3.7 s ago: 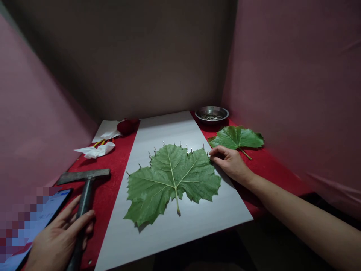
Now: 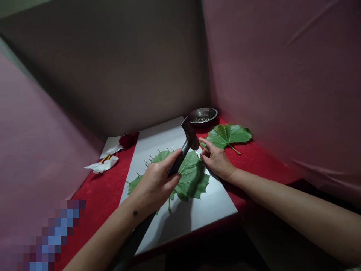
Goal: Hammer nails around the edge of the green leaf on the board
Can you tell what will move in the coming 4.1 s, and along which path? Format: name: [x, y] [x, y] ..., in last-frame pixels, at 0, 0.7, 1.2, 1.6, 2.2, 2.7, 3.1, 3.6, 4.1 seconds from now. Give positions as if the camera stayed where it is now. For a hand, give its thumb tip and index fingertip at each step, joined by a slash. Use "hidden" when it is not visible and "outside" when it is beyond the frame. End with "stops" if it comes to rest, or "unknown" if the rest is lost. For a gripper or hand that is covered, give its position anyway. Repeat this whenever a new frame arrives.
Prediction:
hammer with dark handle: [177, 163] [174, 168] [183, 170] [183, 165] [181, 162] [187, 166] [183, 165] [185, 165] [179, 160]
left hand: [178, 175]/[183, 152] [174, 179]/[179, 154] [180, 178]/[189, 155] [178, 176]/[187, 154] [181, 174]/[187, 149] [181, 178]/[190, 154] [180, 178]/[187, 154] [183, 177]/[189, 153] [180, 173]/[187, 147]
right hand: [204, 156]/[199, 139] [204, 156]/[199, 139] [203, 155]/[200, 137] [204, 156]/[200, 137] [204, 156]/[199, 137] [204, 156]/[199, 136] [205, 157]/[200, 145] [201, 156]/[200, 157] [202, 157]/[200, 158]

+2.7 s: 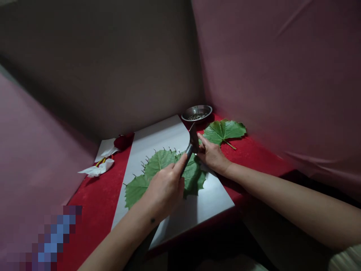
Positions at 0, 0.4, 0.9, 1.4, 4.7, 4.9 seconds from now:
hammer with dark handle: [183, 163] [179, 162] [181, 163] [175, 158] [93, 213] [91, 215]
small metal nail: hidden hidden hidden hidden [197, 115] [198, 127]
left hand: [178, 176]/[186, 152] [176, 176]/[182, 151] [179, 175]/[184, 150] [176, 171]/[181, 145] [99, 223]/[93, 212] [101, 225]/[95, 212]
right hand: [201, 152]/[195, 133] [201, 154]/[196, 142] [198, 153]/[196, 154] [198, 154]/[197, 155] [196, 116]/[196, 113] [198, 126]/[200, 125]

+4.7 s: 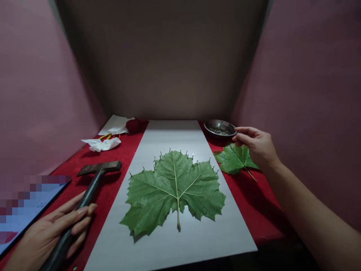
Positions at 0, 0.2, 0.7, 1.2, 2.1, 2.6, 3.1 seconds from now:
small metal nail: [235, 132] [232, 145] [214, 153] [203, 157] stops
left hand: [94, 210]/[89, 193] [98, 214]/[93, 195] [104, 205]/[100, 192] [101, 203]/[97, 193] [101, 206]/[92, 192] [101, 208]/[92, 192] [104, 206]/[94, 192]
right hand: [235, 134]/[234, 130] [234, 145]/[233, 143] [215, 154]/[213, 154] [203, 158]/[202, 158] stops

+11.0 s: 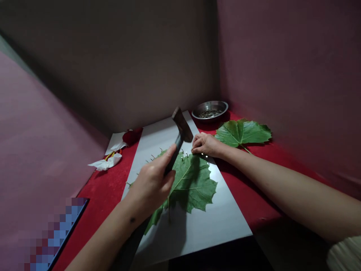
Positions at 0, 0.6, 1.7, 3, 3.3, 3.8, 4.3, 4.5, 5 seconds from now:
hammer with dark handle: [170, 163] [167, 163] [156, 168] [173, 166] [168, 162] [174, 163] [180, 166] [176, 159] [174, 161]
left hand: [172, 170]/[176, 146] [171, 169]/[175, 145] [162, 175]/[164, 149] [172, 171]/[183, 149] [170, 167]/[180, 142] [176, 169]/[186, 147] [182, 169]/[190, 147] [180, 164]/[183, 139] [178, 164]/[185, 140]
right hand: [192, 152]/[193, 153] [193, 152]/[192, 153] [191, 153]/[192, 153] [189, 167]/[191, 157] [190, 163]/[191, 157] [202, 152]/[198, 154] [201, 153]/[201, 159] [202, 152]/[200, 158] [202, 153]/[199, 157]

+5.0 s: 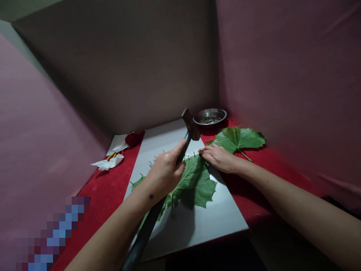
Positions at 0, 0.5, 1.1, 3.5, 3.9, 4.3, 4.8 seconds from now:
hammer with dark handle: [179, 160] [184, 163] [174, 166] [112, 203] [112, 203] [110, 206] [108, 209]
small metal nail: hidden hidden hidden hidden hidden [213, 112] [210, 150]
left hand: [182, 163]/[188, 141] [185, 167]/[192, 147] [177, 170]/[182, 148] [115, 204]/[116, 195] stops
right hand: [203, 154]/[200, 159] [203, 154]/[199, 157] [203, 154]/[197, 155] [211, 122]/[209, 121] [212, 118]/[212, 119] [212, 114]/[212, 111] [211, 149]/[210, 143]

